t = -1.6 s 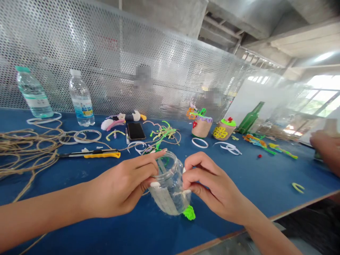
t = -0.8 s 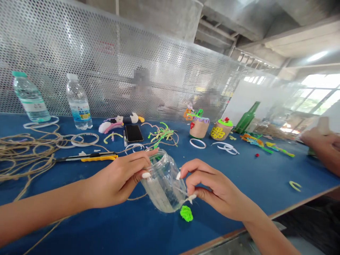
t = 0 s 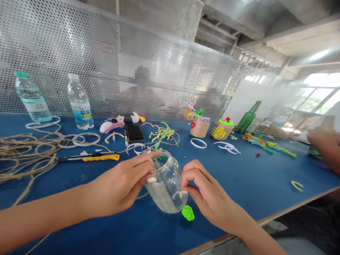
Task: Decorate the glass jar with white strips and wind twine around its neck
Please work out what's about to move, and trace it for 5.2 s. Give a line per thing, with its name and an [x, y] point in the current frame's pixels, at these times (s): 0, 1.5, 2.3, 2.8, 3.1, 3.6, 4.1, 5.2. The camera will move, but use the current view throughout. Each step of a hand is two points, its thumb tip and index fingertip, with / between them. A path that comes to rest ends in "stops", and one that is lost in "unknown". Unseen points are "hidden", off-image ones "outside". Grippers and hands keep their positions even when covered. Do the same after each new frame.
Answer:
clear glass jar with tape strips: [166, 183] [162, 187] [152, 199] [157, 197] [159, 198] [154, 188] [159, 195] [153, 196]
white tape backing scraps: [180, 194] [183, 205] [164, 201] [176, 207] [182, 215] [192, 230] [168, 232] [166, 210]
left hand: [148, 173]/[150, 185] [157, 172]/[154, 190] [155, 191]/[159, 213] [157, 196]/[162, 214] [156, 193]/[166, 206] [150, 170]/[163, 178] [160, 202]/[155, 223] [171, 254]/[166, 222]
right hand: [188, 183]/[187, 193] [196, 201]/[191, 194] [171, 189]/[169, 197] [179, 195]/[180, 205] [182, 199]/[182, 208] [195, 214]/[198, 225] [179, 210]/[178, 201] [175, 198]/[171, 208]

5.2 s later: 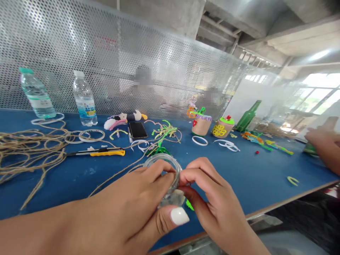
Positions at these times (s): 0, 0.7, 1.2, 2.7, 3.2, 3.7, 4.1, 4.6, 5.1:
clear glass jar with tape strips: [167, 183] [171, 188] [168, 180] [189, 193] [211, 191] [204, 186] [203, 185] [201, 183] [199, 181]
white tape backing scraps: [178, 196] [186, 206] [202, 199] [187, 189] [217, 194] [216, 193] [213, 190] [206, 187] [207, 197]
left hand: [194, 220]/[180, 204] [170, 188]/[176, 197] [166, 163]/[164, 177] [189, 184]/[190, 197] [214, 183]/[211, 199] [205, 182]/[205, 196] [208, 183]/[206, 195] [204, 180]/[201, 192] [200, 176]/[201, 189]
right hand: [185, 185]/[183, 193] [186, 193]/[187, 201] [206, 200]/[205, 205] [191, 181]/[192, 190] [222, 187]/[220, 193] [215, 191]/[221, 190] [218, 191]/[224, 203] [208, 197]/[211, 202] [209, 207]/[215, 214]

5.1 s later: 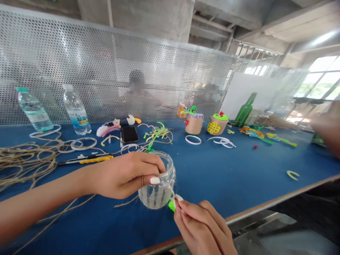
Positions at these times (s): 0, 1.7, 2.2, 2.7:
white tape backing scraps: [175, 197] [174, 195] [182, 215] [170, 241]
left hand: [158, 177]/[159, 190] [159, 193]/[168, 191] [159, 177]/[166, 162] [168, 216]/[168, 231]
right hand: [178, 207]/[178, 214] [179, 201]/[174, 201] [189, 218]/[182, 217] [182, 236]/[165, 229]

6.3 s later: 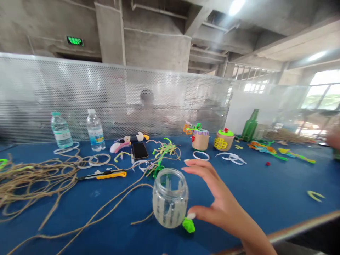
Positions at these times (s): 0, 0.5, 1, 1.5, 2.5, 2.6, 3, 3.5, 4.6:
clear glass jar with tape strips: [170, 198] [172, 164] [176, 164] [182, 158] [184, 175] [187, 175] stops
brown jute twine: [40, 181] [34, 184] [51, 182] [70, 176] [93, 172] [95, 172] [105, 170] [105, 171] [90, 173]
left hand: outside/[178, 245] [139, 211]/[147, 211] [160, 208]/[165, 210] [161, 171]/[166, 172] [177, 155]/[179, 159] [179, 162]/[182, 164] [183, 169]/[189, 168] [182, 168]/[187, 166] [182, 166]/[185, 164]
right hand: [183, 208]/[182, 172] [170, 173]/[174, 154] [177, 163]/[176, 150] [190, 145]/[191, 149] [193, 157]/[183, 162] [198, 154]/[181, 157] [197, 156]/[188, 158] [192, 168]/[190, 167] [192, 161]/[185, 161]

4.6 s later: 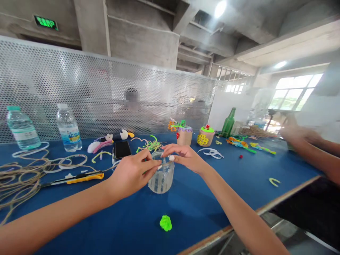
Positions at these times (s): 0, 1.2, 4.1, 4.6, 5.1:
thin white tape roll: [182, 153] [182, 153] [182, 153] [176, 130] hidden
brown jute twine: [21, 184] [13, 187] outside stops
left hand: [156, 164]/[161, 162] [99, 151]/[100, 156] unknown
right hand: [167, 159]/[162, 158] [170, 161]/[165, 151] [187, 148]/[187, 146] [181, 130]/[179, 133] [171, 113]/[172, 113]

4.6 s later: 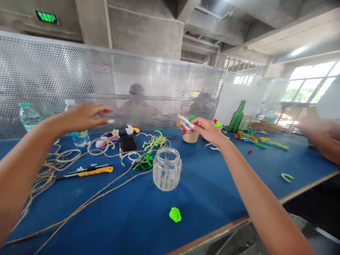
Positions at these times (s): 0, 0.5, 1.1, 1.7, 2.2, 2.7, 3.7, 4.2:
thin white tape roll: [186, 123] [173, 105] [174, 102] [170, 108] [180, 113] [168, 108] [153, 115] [161, 108]
left hand: [112, 123]/[112, 115] [169, 94]/[169, 103] [133, 76]/[141, 66] [106, 76]/[115, 76] [160, 103]/[159, 98] [159, 114]/[160, 107] [145, 103]/[148, 102] [146, 104]/[148, 105]
right hand: [189, 124]/[187, 127] [184, 103]/[184, 104] [189, 108]/[190, 107] [169, 109]/[172, 113] [175, 103]/[174, 106] unknown

